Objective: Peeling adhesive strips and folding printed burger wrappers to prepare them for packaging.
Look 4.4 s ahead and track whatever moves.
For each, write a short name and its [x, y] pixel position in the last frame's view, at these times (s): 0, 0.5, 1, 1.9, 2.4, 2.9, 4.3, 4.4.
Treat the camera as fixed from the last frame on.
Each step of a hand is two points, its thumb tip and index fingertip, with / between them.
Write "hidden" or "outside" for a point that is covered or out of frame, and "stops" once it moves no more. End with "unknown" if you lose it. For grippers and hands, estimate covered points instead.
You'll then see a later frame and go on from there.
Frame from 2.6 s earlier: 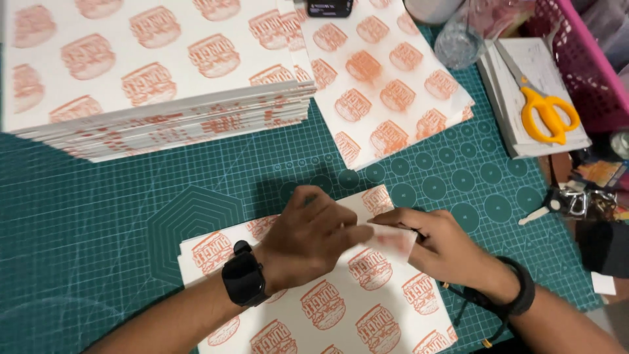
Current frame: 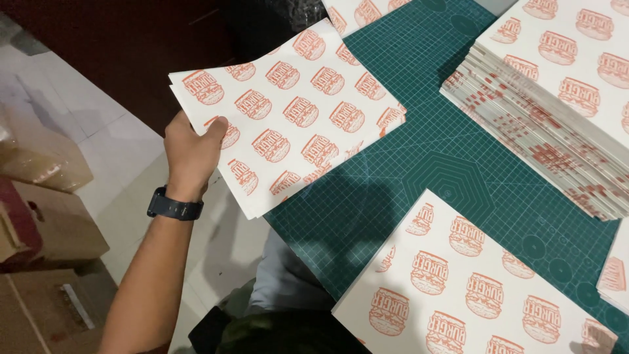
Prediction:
batch of printed burger wrappers: [285, 113] [291, 114] [308, 124] stops
stack of printed burger wrappers: [472, 293] [472, 293] [472, 293] [472, 293] [485, 318] [494, 317] [484, 317] [485, 317]
left hand: [222, 116]/[213, 113] [187, 123]/[175, 118] [373, 192]/[378, 189] [560, 331]/[582, 304] [562, 329]/[592, 312] [578, 305]/[571, 306] [567, 303]/[565, 320] [576, 309]/[567, 322]

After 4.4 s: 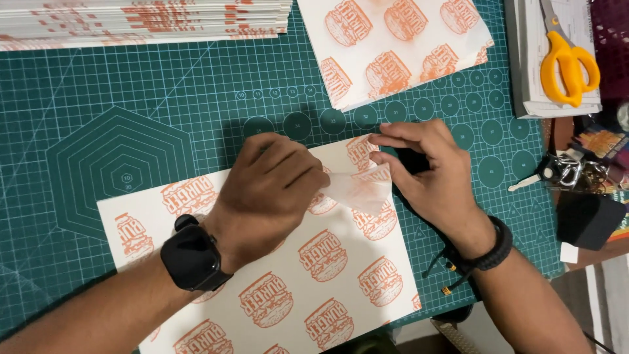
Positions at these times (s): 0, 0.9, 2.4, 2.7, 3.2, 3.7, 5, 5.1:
stack of printed burger wrappers: [261, 263] [264, 267] [280, 271] [283, 269] [295, 267] [295, 264] [290, 265] [289, 264]
left hand: [316, 165]/[319, 185] [309, 172]/[323, 179] [314, 177]/[326, 180] [311, 177]/[326, 170] [316, 172]/[329, 178] [298, 180]/[325, 181] [304, 178]/[327, 171] [303, 175]/[328, 180]
right hand: [375, 158]/[386, 132] [386, 162]/[386, 141] [373, 164]/[377, 136] [387, 151]/[386, 126] [391, 167]/[393, 137] [381, 171]/[387, 144] [375, 158]/[384, 123] [371, 159]/[377, 126]

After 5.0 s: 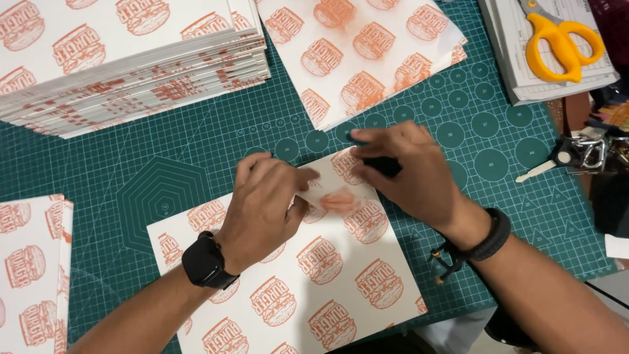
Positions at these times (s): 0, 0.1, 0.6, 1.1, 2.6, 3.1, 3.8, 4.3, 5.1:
stack of printed burger wrappers: [287, 267] [287, 267] [282, 271] [270, 276] [271, 271] [268, 268] [278, 262] [269, 266] [268, 264]
left hand: [296, 191]/[311, 183] [294, 189]/[312, 190] [301, 195]/[313, 191] [296, 187]/[304, 186] [290, 180]/[304, 180] [286, 184]/[304, 172] [308, 186]/[310, 181] [311, 189]/[311, 185] [312, 192]/[313, 190]
right hand: [358, 167]/[356, 135] [356, 168]/[351, 138] [357, 171]/[352, 138] [354, 174]/[353, 142] [351, 176]/[349, 147] [349, 175]/[348, 143] [353, 169]/[352, 148] [352, 166]/[351, 143] [346, 173]/[344, 152]

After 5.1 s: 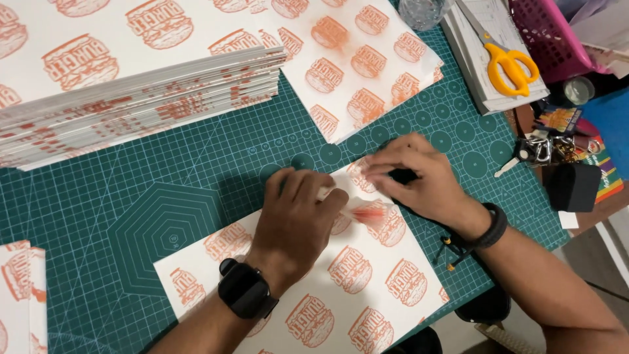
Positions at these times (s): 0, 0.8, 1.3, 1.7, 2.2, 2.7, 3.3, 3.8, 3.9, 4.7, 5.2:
stack of printed burger wrappers: [305, 280] [304, 280] [302, 272] [300, 273] [300, 273] stops
left hand: [338, 201]/[339, 199] [336, 203]/[346, 198] [325, 191]/[336, 196] [319, 187]/[330, 197] [331, 189]/[335, 195] [329, 187]/[333, 195] [332, 189]/[336, 198] [329, 186]/[335, 197] [334, 189]/[340, 195] [325, 192]/[334, 201] [334, 190]/[333, 198]
right hand: [371, 180]/[370, 160] [374, 172]/[372, 151] [383, 174]/[385, 161] [372, 177]/[376, 162] [381, 172]/[383, 157] [377, 182]/[386, 168] [374, 180]/[385, 162] [393, 186]/[396, 164] [379, 183]/[388, 155] [383, 186]/[390, 159] [384, 187]/[389, 161]

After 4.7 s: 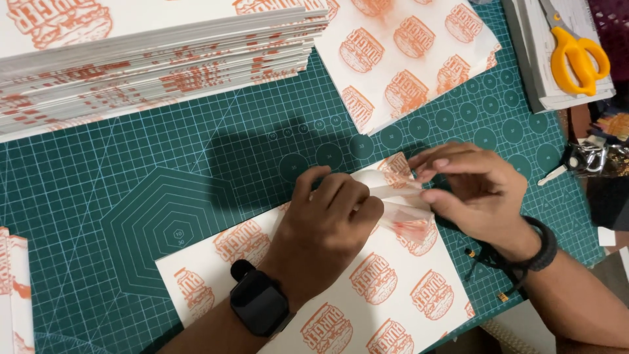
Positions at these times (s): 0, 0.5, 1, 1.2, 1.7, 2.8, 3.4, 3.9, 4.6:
left hand: [358, 198]/[367, 209] [370, 198]/[367, 206] [361, 198]/[367, 208] [362, 196]/[367, 211] [350, 188]/[358, 203] [355, 195]/[365, 206] [350, 199]/[365, 205] [350, 197]/[363, 204] [363, 197]/[371, 207]
right hand: [422, 193]/[437, 165] [423, 194]/[437, 167] [421, 204]/[436, 181] [417, 209]/[436, 182] [433, 198]/[439, 176] [429, 185]/[429, 169] [422, 188]/[429, 170] [420, 185]/[430, 163] [411, 177]/[421, 146]

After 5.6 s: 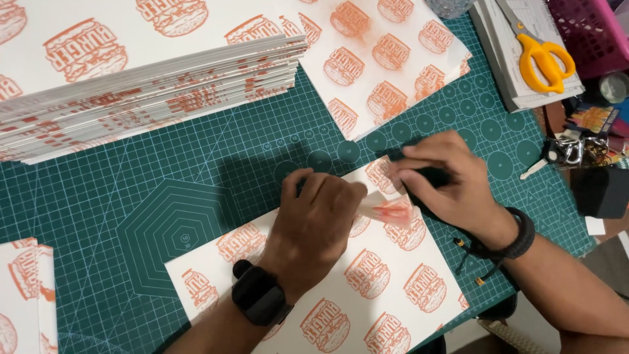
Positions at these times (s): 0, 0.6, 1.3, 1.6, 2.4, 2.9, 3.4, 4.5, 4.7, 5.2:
left hand: [344, 195]/[358, 200] [338, 195]/[355, 200] [335, 198]/[349, 212] [337, 199]/[351, 203] [344, 195]/[359, 199] [346, 197]/[356, 203] stops
right hand: [401, 177]/[405, 153] [398, 182]/[406, 151] [388, 183]/[391, 154] [405, 186]/[412, 163] [392, 179]/[395, 145] [399, 177]/[397, 151] [401, 179]/[400, 154] [400, 187]/[409, 172] [400, 187]/[410, 161] [395, 183]/[401, 159]

